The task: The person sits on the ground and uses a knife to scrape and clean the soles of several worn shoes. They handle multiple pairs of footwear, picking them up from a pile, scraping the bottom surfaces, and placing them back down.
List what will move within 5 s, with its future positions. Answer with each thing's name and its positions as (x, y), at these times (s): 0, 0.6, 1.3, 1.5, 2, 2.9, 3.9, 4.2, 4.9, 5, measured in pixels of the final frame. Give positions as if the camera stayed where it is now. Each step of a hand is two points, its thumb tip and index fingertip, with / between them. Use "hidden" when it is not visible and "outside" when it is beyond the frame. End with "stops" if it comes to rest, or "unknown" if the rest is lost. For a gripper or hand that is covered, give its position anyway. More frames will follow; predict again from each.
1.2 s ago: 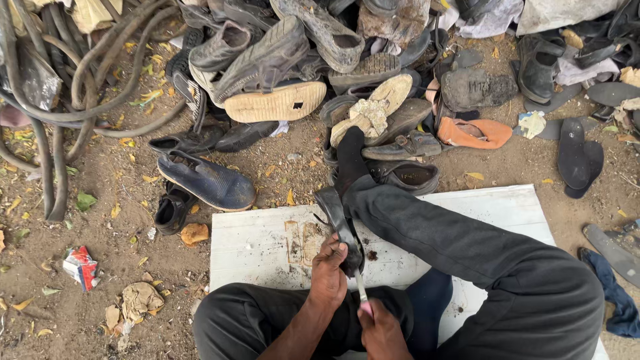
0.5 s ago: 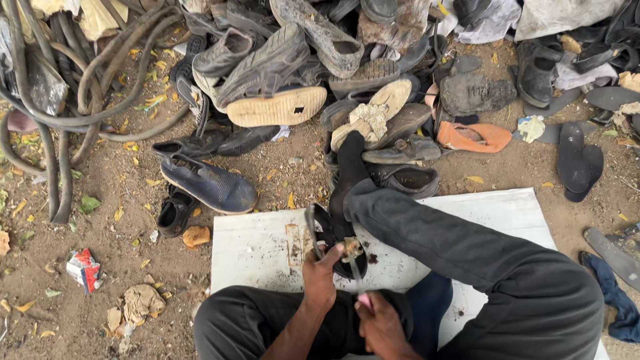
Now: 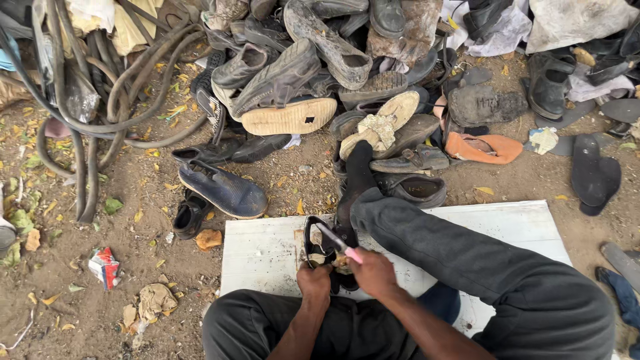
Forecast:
knife with pink handle: (340, 244) (342, 251) (334, 260) (341, 271) (349, 275) (365, 282) (357, 269) (353, 255) (345, 272) (346, 270)
black shoe with detachable sole: (330, 252) (334, 249) (336, 250) (343, 245) (343, 245) (340, 248) (340, 252) (341, 258) (333, 255) (333, 255)
black shoe upper: hidden (314, 235) (310, 245) (305, 253) (299, 273) (309, 226) (313, 232) (311, 231) hidden hidden
crumpled beige paper wad: (342, 262) (511, 91) (518, 125) stops
left hand: (331, 264)/(322, 262) (328, 258)/(324, 263) (322, 259)/(321, 265) (319, 263)/(317, 269) (308, 285)/(309, 288) (320, 254)/(322, 240) (340, 259)/(326, 238) (333, 251)/(324, 239) (546, 265)/(532, 215) (439, 226)/(431, 212)
right hand: (351, 261)/(353, 253) (353, 267)/(348, 255) (346, 269)/(339, 261) (354, 278)/(344, 269) (374, 296)/(361, 290) (372, 294)/(368, 282) (364, 278)/(359, 262) (366, 269)/(359, 255) (366, 289)/(361, 277) (368, 288)/(363, 277)

